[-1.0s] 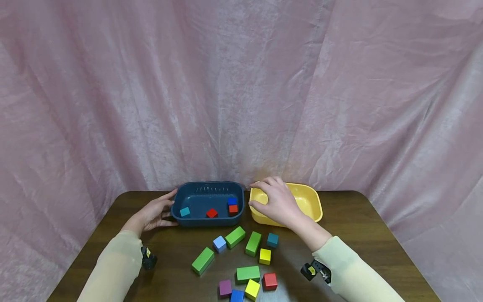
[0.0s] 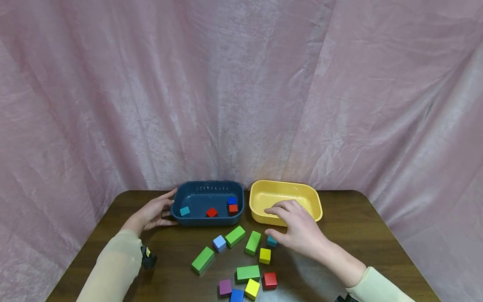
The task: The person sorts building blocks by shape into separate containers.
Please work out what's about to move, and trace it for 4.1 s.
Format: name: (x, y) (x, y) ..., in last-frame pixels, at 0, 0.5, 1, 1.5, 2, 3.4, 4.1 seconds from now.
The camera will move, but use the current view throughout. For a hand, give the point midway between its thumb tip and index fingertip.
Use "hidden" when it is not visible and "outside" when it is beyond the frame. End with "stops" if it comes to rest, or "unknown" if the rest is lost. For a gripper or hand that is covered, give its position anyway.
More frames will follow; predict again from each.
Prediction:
right hand: (263, 222) (269, 241) (270, 258) (269, 271) (268, 276) stops

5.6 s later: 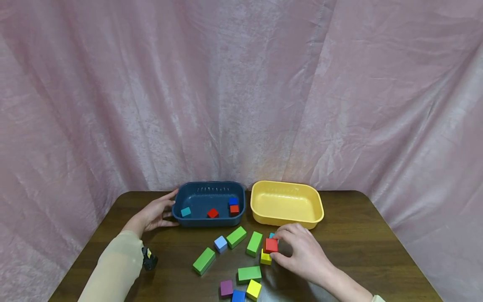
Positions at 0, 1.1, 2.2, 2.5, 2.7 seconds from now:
red cube: (271, 246) (260, 211) (242, 192) (238, 191) (237, 191)
right hand: (270, 248) (258, 214) (242, 194) (237, 192) (236, 192)

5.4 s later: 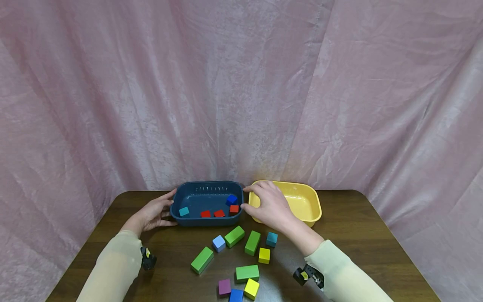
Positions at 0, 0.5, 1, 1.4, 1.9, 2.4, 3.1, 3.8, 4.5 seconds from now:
yellow cube: (264, 256) (264, 256) (264, 256) (264, 256) (264, 256) (264, 256) (264, 256) (264, 254) (267, 245)
right hand: (241, 198) (251, 208) (257, 223) (261, 236) (265, 247) (265, 253) (265, 255) (265, 254) (266, 245)

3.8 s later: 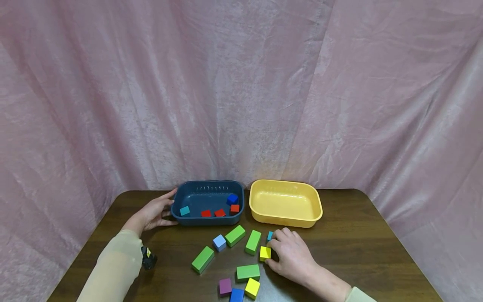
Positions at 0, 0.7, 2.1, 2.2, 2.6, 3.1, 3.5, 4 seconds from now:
yellow cube: (265, 253) (268, 244) (261, 217) (260, 215) (255, 206) (251, 195) (244, 189) (238, 185)
right hand: (266, 254) (267, 245) (261, 218) (260, 216) (255, 207) (251, 196) (244, 190) (238, 187)

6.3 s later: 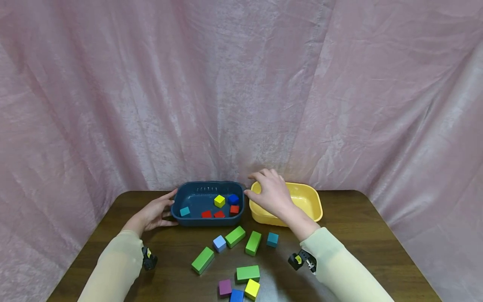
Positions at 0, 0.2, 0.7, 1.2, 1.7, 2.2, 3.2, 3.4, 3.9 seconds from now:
right hand: (244, 184) (247, 186) (254, 196) (263, 211) (269, 221) (273, 234) (272, 240) stops

